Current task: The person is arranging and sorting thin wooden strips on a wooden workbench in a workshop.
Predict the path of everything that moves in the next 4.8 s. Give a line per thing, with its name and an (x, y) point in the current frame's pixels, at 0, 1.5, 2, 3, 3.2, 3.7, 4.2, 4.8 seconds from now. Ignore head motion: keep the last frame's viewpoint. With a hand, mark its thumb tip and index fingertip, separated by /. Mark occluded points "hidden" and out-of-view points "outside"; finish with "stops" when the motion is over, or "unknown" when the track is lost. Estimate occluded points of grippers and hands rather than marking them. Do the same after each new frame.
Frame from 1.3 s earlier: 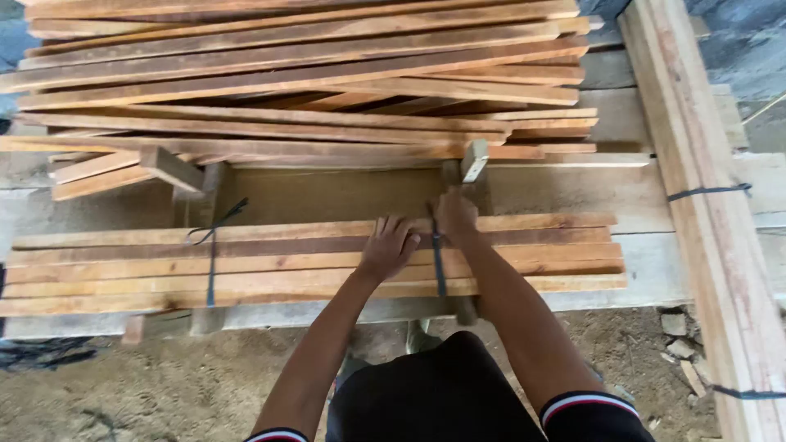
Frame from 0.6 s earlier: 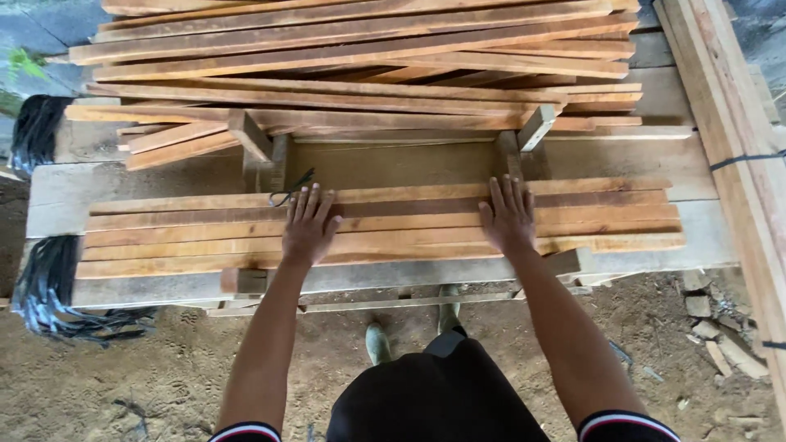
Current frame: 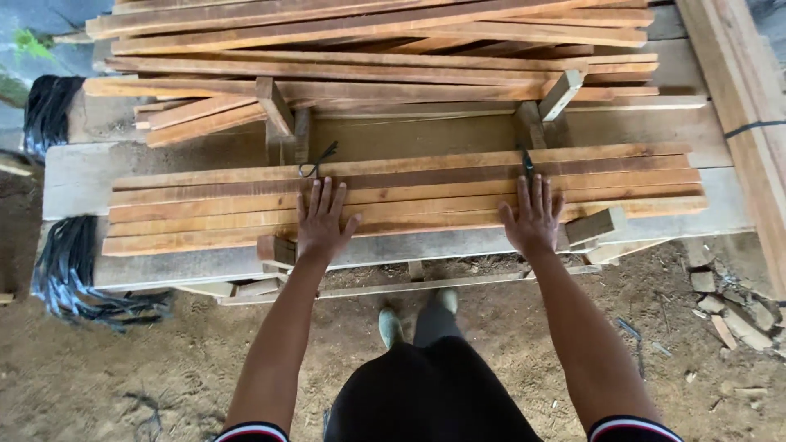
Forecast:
strap-tied bundle of orange-brown wooden strips: (405, 199) (408, 199) (399, 202) (418, 168) (419, 167) (421, 165) (419, 170) (428, 169)
left hand: (358, 216)/(343, 185) (331, 224)/(350, 194) (319, 247)/(348, 192) (328, 178)/(333, 126) (337, 181)/(332, 130) (429, 178)/(431, 133) (337, 190)/(342, 142) (341, 182)/(343, 142)
right hand: (502, 204)/(521, 177) (513, 219)/(509, 182) (520, 219)/(510, 179) (528, 177)/(538, 119) (521, 178)/(539, 120) (432, 182)/(440, 133) (530, 177)/(534, 130) (537, 172)/(540, 131)

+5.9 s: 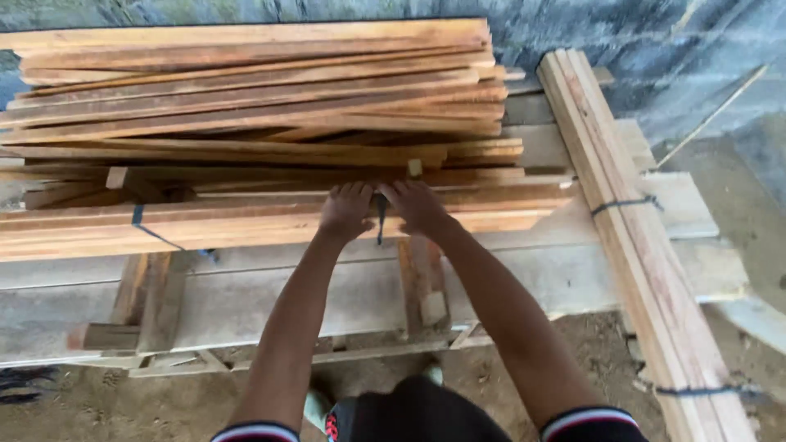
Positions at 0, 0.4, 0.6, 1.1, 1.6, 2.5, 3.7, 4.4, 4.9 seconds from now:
strap-tied bundle of orange-brown wooden strips: (252, 223) (259, 220) (263, 217) (255, 222) (257, 224) (259, 219) (250, 219) (255, 216) (236, 217)
left hand: (368, 227)/(366, 193) (365, 225)/(366, 193) (365, 223)/(366, 192) (368, 227)/(366, 197) (354, 232)/(368, 192) (175, 242)/(172, 206) (204, 241)/(187, 204) (147, 240)/(149, 208) (40, 250)/(27, 215)
right hand: (403, 225)/(382, 184) (497, 220)/(507, 187) (499, 219)/(507, 188) (487, 215)/(506, 190) (369, 235)/(380, 198) (304, 228)/(318, 194) (300, 230)/(313, 201) (228, 235)/(251, 206) (164, 238)/(183, 208)

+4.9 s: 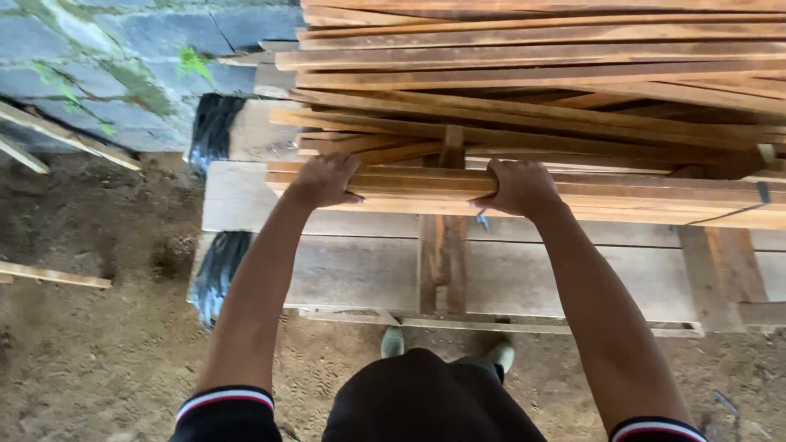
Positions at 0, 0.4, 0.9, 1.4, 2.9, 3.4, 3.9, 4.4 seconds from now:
strap-tied bundle of orange-brown wooden strips: (596, 198) (586, 195) (583, 200) (576, 204) (561, 198) (570, 191) (572, 201) (578, 205)
left hand: (352, 204)/(350, 168) (354, 206)/(349, 174) (355, 192)/(352, 153) (261, 171)/(281, 160) (247, 167)/(263, 169) (257, 164)/(265, 166) (356, 165)/(351, 168) (344, 171)/(340, 179)
right hand: (478, 207)/(495, 178) (465, 207)/(482, 177) (468, 203)/(491, 168) (385, 208)/(403, 173) (367, 204)/(357, 166) (371, 198)/(361, 160) (376, 201)/(366, 161) (458, 216)/(467, 176)

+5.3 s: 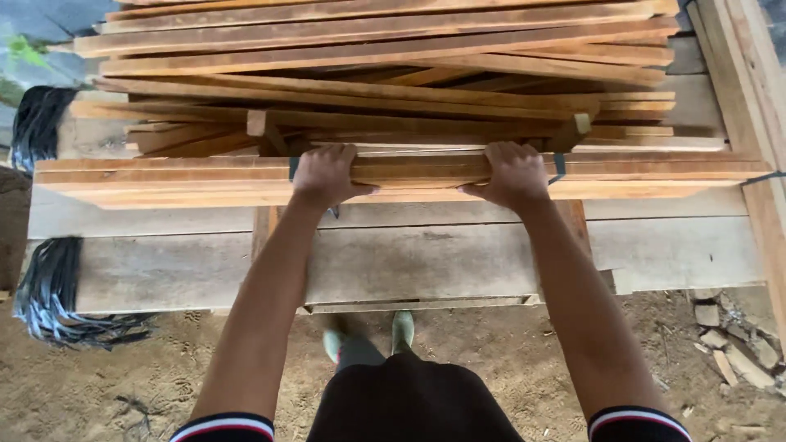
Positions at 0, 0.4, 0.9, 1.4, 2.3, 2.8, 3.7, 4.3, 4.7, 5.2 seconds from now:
strap-tied bundle of orange-brown wooden strips: (408, 177) (409, 176) (408, 183) (404, 219) (397, 191) (395, 197) (390, 196) (393, 201) (397, 201) (386, 198)
left hand: (369, 193)/(350, 157) (354, 195)/(348, 152) (348, 199)/(346, 161) (348, 236)/(346, 201) (368, 193)/(361, 154) (368, 187)/(359, 153) (395, 165)/(392, 146) (357, 208)/(353, 177) (360, 211)/(355, 177) (356, 238)/(375, 196)
right hand: (465, 187)/(488, 159) (473, 192)/(486, 155) (476, 196)/(484, 165) (479, 230)/(484, 200) (455, 172)/(469, 148) (445, 179)/(454, 148) (405, 166)/(412, 145) (490, 195)/(501, 160) (488, 191)/(499, 162) (488, 196)/(495, 178)

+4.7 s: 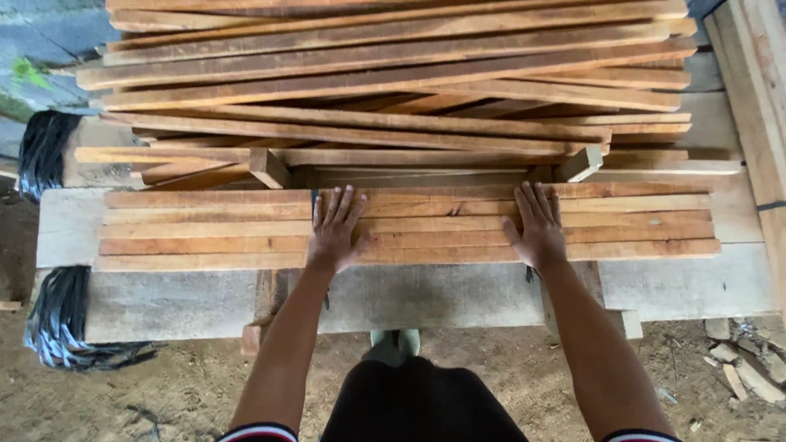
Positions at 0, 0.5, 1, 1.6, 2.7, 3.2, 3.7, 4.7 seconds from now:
strap-tied bundle of orange-brown wooden strips: (408, 226) (397, 222) (391, 226) (416, 214) (408, 191) (416, 186) (407, 189) (414, 252)
left hand: (369, 234)/(365, 199) (364, 260)/(386, 221) (353, 239)/(381, 223) (354, 230)/(380, 202) (399, 199)/(425, 160) (356, 194)/(357, 162) (372, 201)/(369, 169) (369, 264)/(373, 224)
right hand: (503, 219)/(516, 189) (502, 225)/(511, 207) (502, 240)/(495, 220) (533, 231)/(529, 225) (458, 193)/(446, 161) (504, 211)/(509, 162) (501, 200)/(503, 162) (513, 270)/(512, 238)

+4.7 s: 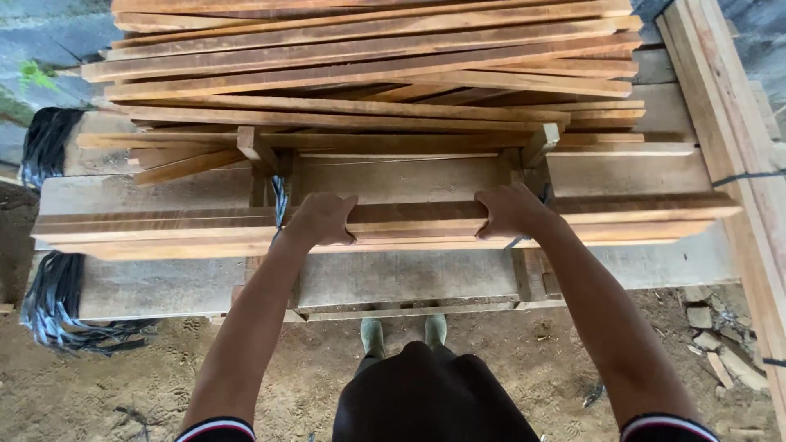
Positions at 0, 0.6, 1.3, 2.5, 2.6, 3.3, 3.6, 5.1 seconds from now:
strap-tied bundle of orange-brown wooden strips: (391, 227) (394, 218) (389, 199) (378, 198) (374, 199) (373, 213) (397, 215) (594, 193)
left hand: (349, 239)/(353, 204) (354, 217)/(355, 175) (362, 250)/(350, 194) (358, 231)/(349, 243) (342, 235)/(330, 251) (327, 234)/(319, 241) (334, 237)/(318, 244) (528, 172)/(497, 159)
right hand: (482, 238)/(481, 211) (459, 205)/(471, 178) (456, 243)/(462, 183) (436, 156)/(440, 161) (424, 151)/(432, 154) (414, 174)/(449, 190) (449, 184)/(483, 204) (718, 220)/(715, 264)

